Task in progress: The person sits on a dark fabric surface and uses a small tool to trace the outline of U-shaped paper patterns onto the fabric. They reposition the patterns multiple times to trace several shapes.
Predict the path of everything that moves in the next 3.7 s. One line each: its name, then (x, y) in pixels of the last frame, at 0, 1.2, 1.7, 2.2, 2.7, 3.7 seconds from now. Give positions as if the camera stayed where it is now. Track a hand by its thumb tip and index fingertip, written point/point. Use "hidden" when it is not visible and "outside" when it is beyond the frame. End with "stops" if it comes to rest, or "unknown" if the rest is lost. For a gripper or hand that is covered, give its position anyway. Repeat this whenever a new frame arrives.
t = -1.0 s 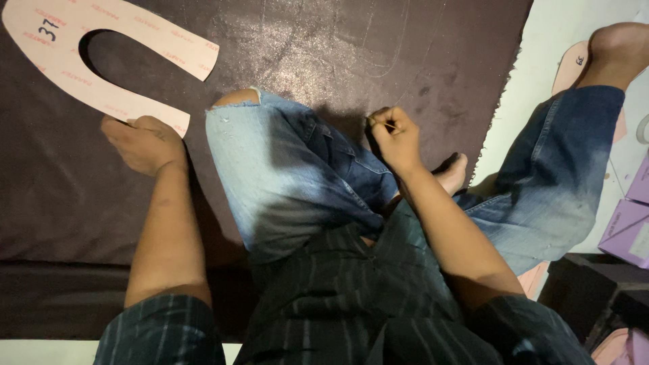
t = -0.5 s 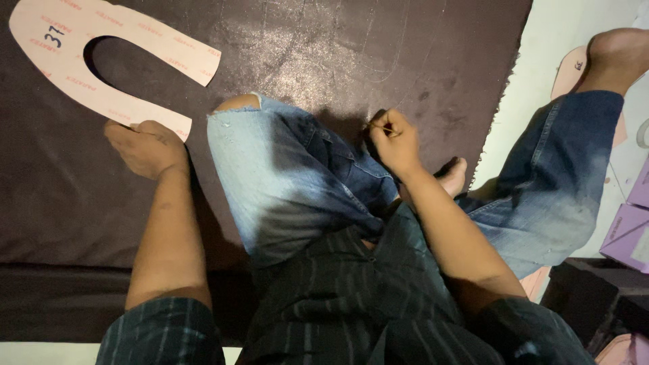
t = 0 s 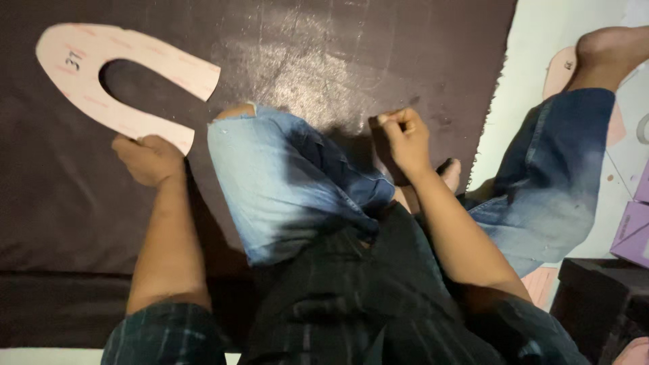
pink U-shaped paper pattern marked 37: (89, 66) (338, 9) (340, 34) (345, 30) outside outside
small thin tracing tool: (386, 122) hidden (280, 78) (283, 77) (296, 85) (310, 83)
left hand: (141, 136)/(126, 131) (277, 82)/(281, 79) (293, 83)/(288, 62) (295, 82)/(288, 59) (300, 83)/(292, 59) (311, 86)/(304, 67)
right hand: (386, 121)/(387, 124) (366, 129)/(363, 117) (373, 124)/(368, 113) (378, 120)/(371, 107) (507, 81)/(514, 74) (543, 58)/(553, 53)

